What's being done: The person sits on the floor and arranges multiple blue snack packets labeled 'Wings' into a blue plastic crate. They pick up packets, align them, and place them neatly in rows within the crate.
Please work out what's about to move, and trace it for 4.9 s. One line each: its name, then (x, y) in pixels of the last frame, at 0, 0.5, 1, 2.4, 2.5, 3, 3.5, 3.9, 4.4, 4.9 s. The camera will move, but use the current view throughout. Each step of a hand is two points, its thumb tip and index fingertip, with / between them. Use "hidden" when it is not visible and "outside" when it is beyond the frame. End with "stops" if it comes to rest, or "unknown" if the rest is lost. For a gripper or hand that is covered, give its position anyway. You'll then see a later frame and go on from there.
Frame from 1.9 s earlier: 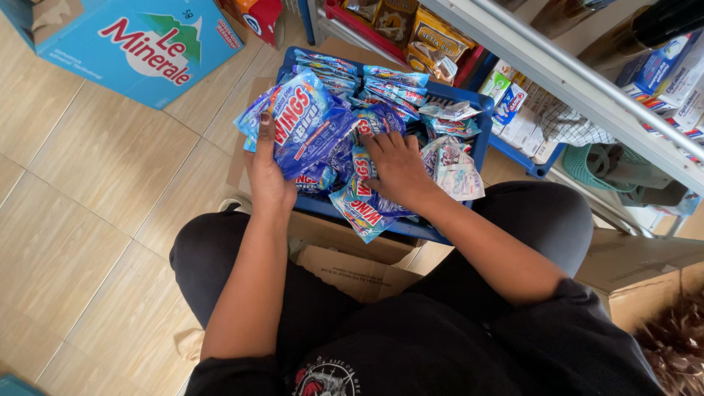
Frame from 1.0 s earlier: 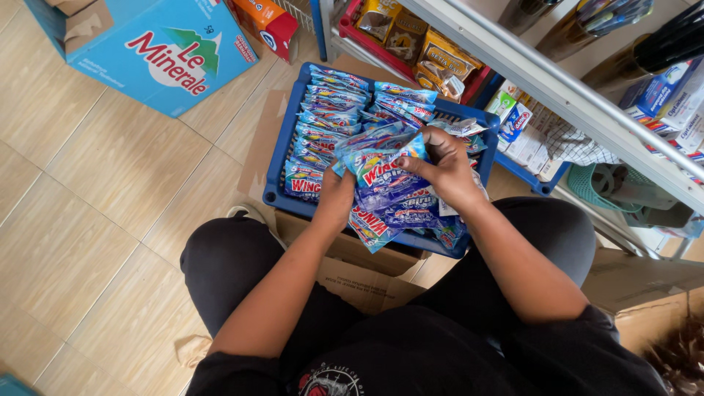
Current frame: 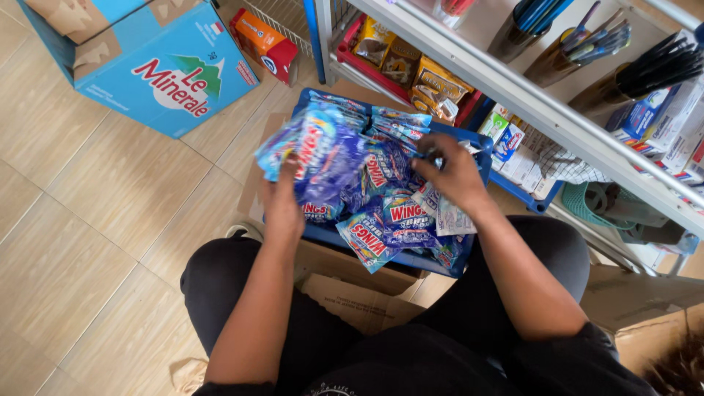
stack of blue Wings packets: (310, 152) (301, 157) (282, 156) (255, 156) (258, 157) (259, 156) (257, 152) (259, 152) (264, 153) (269, 156)
blue Wings packet: (330, 148) (321, 154) (298, 153) (274, 150) (276, 152) (276, 151) (274, 149) (275, 149) (281, 151) (286, 155)
blue Wings packet: (387, 167) (382, 170) (431, 175) (436, 159) (443, 159) (427, 158) stops
blue Wings packet: (371, 239) (371, 239) (371, 239) (371, 239) (371, 239) (371, 239) (367, 207) (402, 160) (435, 198) (448, 201)
left hand: (293, 159)/(293, 148) (287, 161)/(287, 151) (262, 160)/(260, 148) (227, 158)/(236, 143) (229, 158)/(238, 142) (230, 159)/(237, 144) (231, 157)/(238, 142) (232, 153)/(239, 139) (239, 155)/(246, 142) (242, 153)/(250, 142)
right hand: (409, 163)/(416, 144) (401, 174)/(408, 171) (473, 174)/(471, 170) (458, 144)/(436, 128) (433, 176)/(419, 156) (379, 261)/(351, 201) (385, 232)/(363, 206) (417, 187)/(413, 164) (444, 210)/(429, 201) (445, 245)/(420, 234)

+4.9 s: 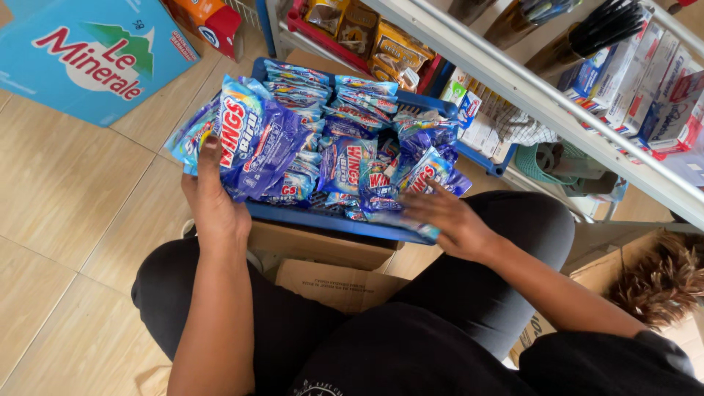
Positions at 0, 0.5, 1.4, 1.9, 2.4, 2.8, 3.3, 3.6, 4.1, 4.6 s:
stack of blue Wings packets: (240, 140) (236, 139) (259, 147) (313, 176) (279, 149) (229, 139) (240, 139) (235, 135) (182, 136) (208, 141)
blue Wings packet: (260, 137) (256, 135) (279, 144) (317, 176) hidden hidden hidden hidden hidden hidden
blue Wings packet: (432, 179) (422, 181) (418, 194) stops
blue Wings packet: (347, 165) (347, 165) (357, 116) (350, 165) (278, 153) (225, 140) (238, 138) (230, 135) (183, 135) (212, 137)
blue Wings packet: hidden hidden hidden hidden hidden hidden (343, 160) (354, 123) (385, 109) (431, 149)
left hand: (208, 136)/(215, 123) (208, 140)/(212, 124) (236, 147)/(243, 136) (293, 145)/(311, 140) (252, 147)/(258, 128) (195, 148)/(198, 126) (206, 146)/(211, 128) (202, 145)/(202, 126) (147, 155)/(148, 126) (176, 152)/(178, 131)
right hand: (431, 224)/(406, 215) (415, 230)/(405, 198) (374, 114)/(373, 93) (364, 146)/(354, 109) (282, 129)/(257, 100) (347, 171)/(350, 143) (349, 160)/(345, 146) (367, 97)/(367, 91) (398, 92)/(402, 84) (437, 137)/(448, 103)

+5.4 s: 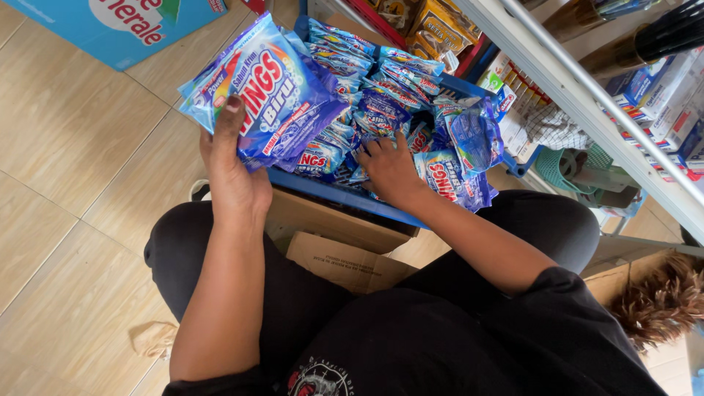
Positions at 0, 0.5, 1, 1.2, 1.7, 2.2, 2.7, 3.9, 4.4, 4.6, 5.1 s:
stack of blue Wings packets: (264, 97) (262, 101) (271, 99) (271, 97) (275, 96) (264, 99) (253, 96) (268, 106) (250, 96) (245, 93) (254, 96)
blue Wings packet: (273, 93) (270, 97) (279, 94) (278, 93) (282, 93) (273, 95) (260, 91) (276, 101) (258, 91) (252, 89) (259, 91)
blue Wings packet: (376, 165) (413, 127) (436, 178) (436, 187) (432, 197) stops
blue Wings packet: (381, 116) (381, 116) (381, 116) (381, 116) (381, 116) (370, 109) (329, 77) hidden (333, 92) stops
blue Wings packet: hidden hidden hidden hidden hidden hidden hidden (370, 143) (314, 160) (307, 158) (310, 164)
left hand: (233, 103)/(230, 77) (230, 107)/(231, 83) (239, 102)/(238, 78) (242, 100)/(240, 76) (244, 102)/(239, 81) (229, 107)/(232, 85) (216, 103)/(220, 80) (231, 107)/(235, 86) (207, 103)/(222, 80) (200, 106)/(215, 83) (213, 104)/(227, 81)
right hand: (367, 185)/(362, 156) (427, 106)/(419, 109) (440, 221)/(425, 199) (440, 228)/(425, 210) (382, 156)/(381, 136) (371, 125)/(375, 100) (338, 94)/(337, 68) (383, 127)/(393, 84) (321, 148)/(298, 143) (333, 164)/(298, 155) (375, 156)/(376, 145)

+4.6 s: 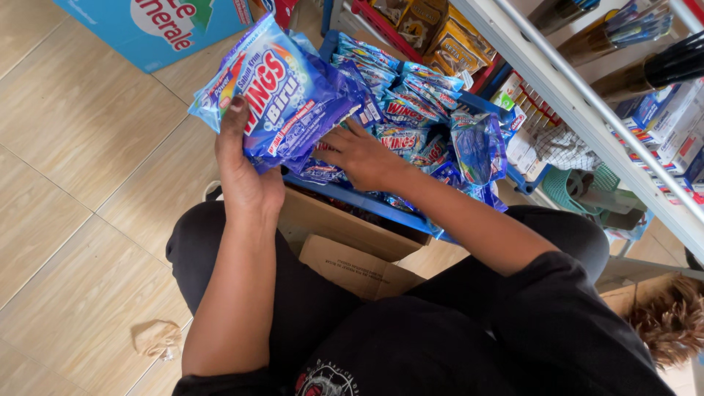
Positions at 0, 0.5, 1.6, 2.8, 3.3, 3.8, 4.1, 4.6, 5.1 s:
stack of blue Wings packets: (275, 97) (283, 100) (293, 106) (412, 194) (416, 123) (406, 128) (401, 128) (405, 133) (398, 128)
blue Wings packet: (282, 93) (288, 96) (300, 102) (421, 203) hidden hidden hidden hidden hidden
left hand: (234, 107)/(246, 86) (246, 106)/(258, 85) (257, 109)/(268, 90) (408, 180)/(392, 158) (428, 207)/(414, 169) (424, 196)/(407, 180) (413, 181)/(391, 160) stops
right hand: (349, 170)/(315, 159) (389, 164)/(390, 153) (392, 131)/(397, 109) (418, 209)/(405, 169) (412, 144)/(431, 94) (398, 154)/(401, 116) (393, 145)/(403, 110) (412, 156)/(416, 129) (398, 144)/(401, 121)

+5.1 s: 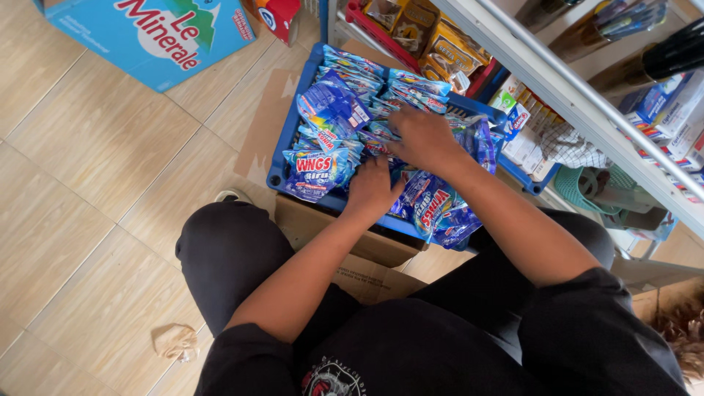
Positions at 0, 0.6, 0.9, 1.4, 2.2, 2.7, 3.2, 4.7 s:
blue Wings packet: (333, 108) (339, 108) (398, 100) (410, 154) (398, 160) (407, 146) (392, 156) (398, 147)
blue Wings packet: (315, 173) (315, 173) (334, 165) (352, 162) (388, 161) (402, 140) hidden hidden
left hand: (403, 179)/(384, 160) (375, 153)/(359, 152) (335, 176)/(317, 141) (351, 155)/(341, 151) (387, 158)/(379, 151) (396, 151)/(385, 121) (346, 137)/(338, 108) (341, 143)/(338, 109)
right hand: (390, 145)/(392, 123) (373, 118)/(362, 106) (425, 105)/(413, 95) (434, 158)/(423, 147) (415, 176)/(434, 111) (400, 168)/(409, 152) (406, 166)/(403, 154) (384, 172)/(382, 155)

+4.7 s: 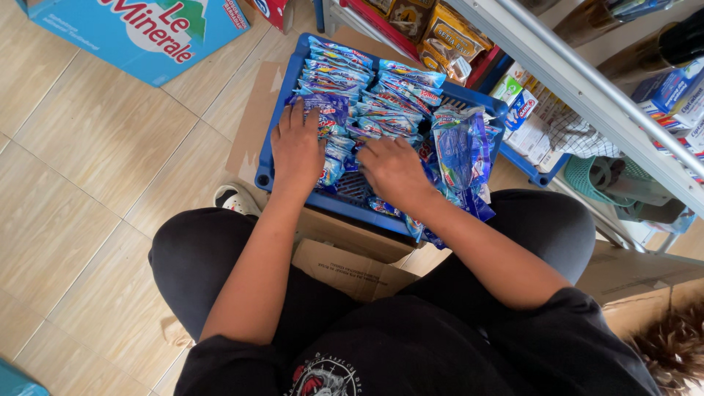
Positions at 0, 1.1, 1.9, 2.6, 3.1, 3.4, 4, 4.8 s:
blue Wings packet: (323, 112) (321, 111) (368, 134) (370, 155) (366, 152) (366, 158) (371, 149) (370, 171)
left hand: (322, 143)/(315, 109) (328, 145)/(320, 110) (350, 134)/(358, 130) (369, 150)/(362, 129) (356, 142)/(355, 137) (353, 146)/(353, 142) (372, 160)/(371, 153) (335, 125)/(332, 114)
right hand: (365, 173)/(362, 155) (378, 158)/(367, 146) (360, 169)/(376, 104) (382, 153)/(372, 151) (378, 157)/(375, 146) (383, 162)/(375, 149) (378, 156)/(384, 145) (383, 181)/(388, 170)

